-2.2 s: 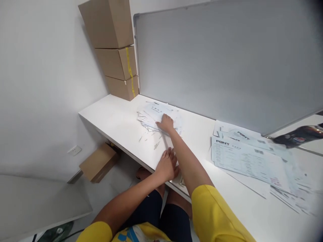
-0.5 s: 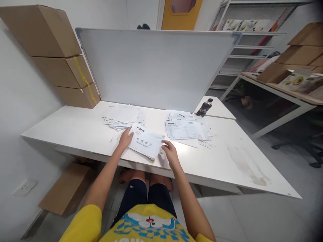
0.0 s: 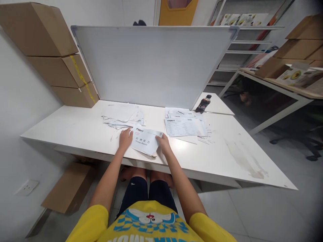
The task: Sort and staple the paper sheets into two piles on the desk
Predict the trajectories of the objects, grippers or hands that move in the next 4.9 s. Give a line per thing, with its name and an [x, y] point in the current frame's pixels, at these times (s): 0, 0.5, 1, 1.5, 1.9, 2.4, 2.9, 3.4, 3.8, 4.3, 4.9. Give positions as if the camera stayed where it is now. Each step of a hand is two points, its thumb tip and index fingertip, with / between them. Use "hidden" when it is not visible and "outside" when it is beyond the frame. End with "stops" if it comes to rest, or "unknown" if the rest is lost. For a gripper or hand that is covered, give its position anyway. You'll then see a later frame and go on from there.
PONY testing report sheets: [145, 141] [149, 130] [156, 140] [171, 173] [170, 178] [171, 169] [183, 150] [192, 125] stops
blank white paper sheets: hidden hidden hidden hidden hidden hidden hidden [120, 111] [120, 111] [120, 112] [127, 113]
left hand: [132, 132]/[132, 128] [134, 133]/[132, 127] [135, 139]/[137, 139] [155, 147]/[157, 142] [158, 149]/[159, 142] [157, 150]/[159, 142] [155, 150]/[157, 144] [156, 152]/[157, 143] [134, 121]/[126, 115] [131, 121]/[127, 117] [120, 118]/[122, 117]
right hand: [157, 136]/[156, 134] [165, 128]/[165, 126] [174, 143]/[172, 140] [191, 173]/[185, 166] [190, 175]/[185, 168] [191, 172]/[187, 165] [203, 153]/[200, 149] [185, 139]/[188, 130] [184, 139]/[188, 133] stops

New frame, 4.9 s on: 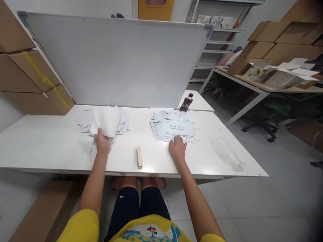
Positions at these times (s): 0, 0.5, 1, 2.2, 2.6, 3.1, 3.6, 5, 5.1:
blank white paper sheets: [106, 122] [130, 150] [137, 152] [141, 157] [186, 174] [175, 181] [178, 151] [159, 183] [158, 185]
left hand: [100, 128]/[103, 126] [115, 154]/[116, 149] [115, 153]/[119, 151] [125, 159]/[131, 154] [131, 170]/[129, 162] [149, 171]/[148, 168] [157, 164]/[158, 160] [138, 192]/[140, 193] [137, 191]/[140, 191]
right hand: [173, 141]/[175, 137] [170, 144]/[169, 141] [157, 151]/[159, 144] [156, 161]/[156, 156] [194, 170]/[195, 166] [154, 193]/[148, 178] [183, 162]/[193, 148] [178, 186]/[177, 183] [176, 186]/[176, 182]

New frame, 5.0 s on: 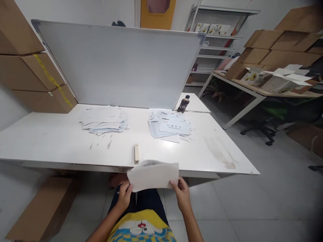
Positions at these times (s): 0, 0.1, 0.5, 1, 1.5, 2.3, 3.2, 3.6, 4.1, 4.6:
blank white paper sheets: [153, 175] [152, 177] [152, 180] [153, 182] [155, 179] [159, 173] [156, 168] [155, 160] [115, 111] [113, 127]
left hand: [134, 184]/[136, 187] [133, 184]/[136, 185] [135, 177]/[138, 175] [135, 176]/[137, 177] [137, 171]/[140, 173] [138, 166]/[140, 167] [142, 162]/[143, 151] [138, 158]/[137, 145] [142, 159]/[139, 143] [142, 159]/[142, 146]
right hand: [172, 180]/[171, 179] [170, 180]/[170, 178] [169, 179]/[169, 175] [172, 181]/[172, 179] [174, 178]/[175, 173] [177, 172]/[178, 168] [173, 170]/[174, 166] [173, 152]/[168, 147] [133, 111]/[133, 107] [162, 134]/[161, 130]

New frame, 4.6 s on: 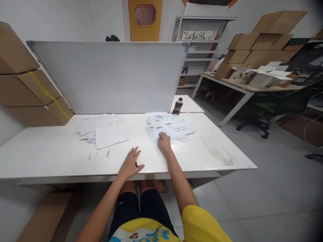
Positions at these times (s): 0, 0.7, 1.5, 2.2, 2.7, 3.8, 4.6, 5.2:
PONY testing report sheets: [179, 128] [183, 137] [189, 133] stops
blank white paper sheets: [112, 135] [112, 135] [119, 125] [170, 132] stops
blank white paper sheets: hidden hidden hidden [103, 124] [101, 124] [135, 167] [161, 194] [163, 179]
left hand: [142, 165]/[142, 152] [142, 165]/[140, 150] [120, 131]/[118, 126] [157, 129]/[153, 124] [112, 129]/[106, 127] [119, 164]/[118, 162] [124, 194]/[122, 196] [142, 172]/[144, 161]
right hand: [160, 138]/[159, 133] [172, 145]/[173, 140] [171, 146]/[171, 140] [177, 143]/[174, 145] [171, 142]/[171, 149] [173, 145]/[172, 151] [173, 185]/[171, 184] [176, 174]/[174, 172]

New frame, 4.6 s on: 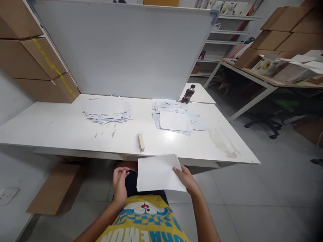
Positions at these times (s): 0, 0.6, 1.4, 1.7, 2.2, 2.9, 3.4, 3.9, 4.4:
blank white paper sheets: [159, 173] [162, 161] [176, 125] stops
white sheets with printed text: hidden hidden hidden hidden [121, 108] [153, 153] [157, 167] [155, 168] [157, 166]
left hand: [125, 169]/[124, 170] [144, 153]/[146, 143] [131, 139]/[135, 132] [117, 116]/[115, 111] [119, 111]/[119, 112] [127, 146]/[126, 146] [132, 161]/[131, 170] [135, 161]/[136, 160] [137, 160]/[139, 154]
right hand: [172, 167]/[170, 166] [176, 157]/[174, 156] [191, 123]/[190, 123] [180, 128]/[185, 124] [178, 130]/[179, 128] [165, 157]/[163, 152] [171, 170]/[166, 165] [170, 170]/[166, 166] [171, 167]/[168, 161]

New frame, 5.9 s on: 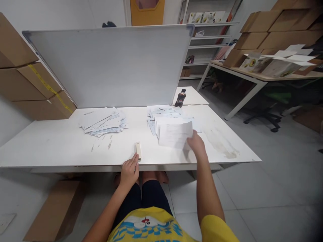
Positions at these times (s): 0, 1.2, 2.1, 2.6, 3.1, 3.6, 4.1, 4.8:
PONY testing report sheets: [194, 126] [194, 126] [194, 126] [194, 126] [194, 126] [194, 126] [208, 142] [184, 116]
white sheets with printed text: [175, 134] [201, 146] [192, 149] [194, 161] [194, 160] [190, 166] [184, 161] [186, 136]
cream stapler: [138, 151] [143, 144] [143, 141] stops
left hand: [137, 163]/[140, 155] [138, 155]/[144, 146] [171, 140]/[164, 130] [175, 158]/[170, 144] [174, 139]/[168, 134] [179, 141]/[178, 139] [184, 140]/[181, 134] [172, 134]/[170, 130]
right hand: [186, 137]/[189, 130] [163, 127]/[164, 121] [188, 132]/[192, 127] [180, 136]/[179, 133] [206, 172]/[204, 172] [203, 165]/[204, 159] [199, 159]/[202, 154] [195, 138]/[195, 135]

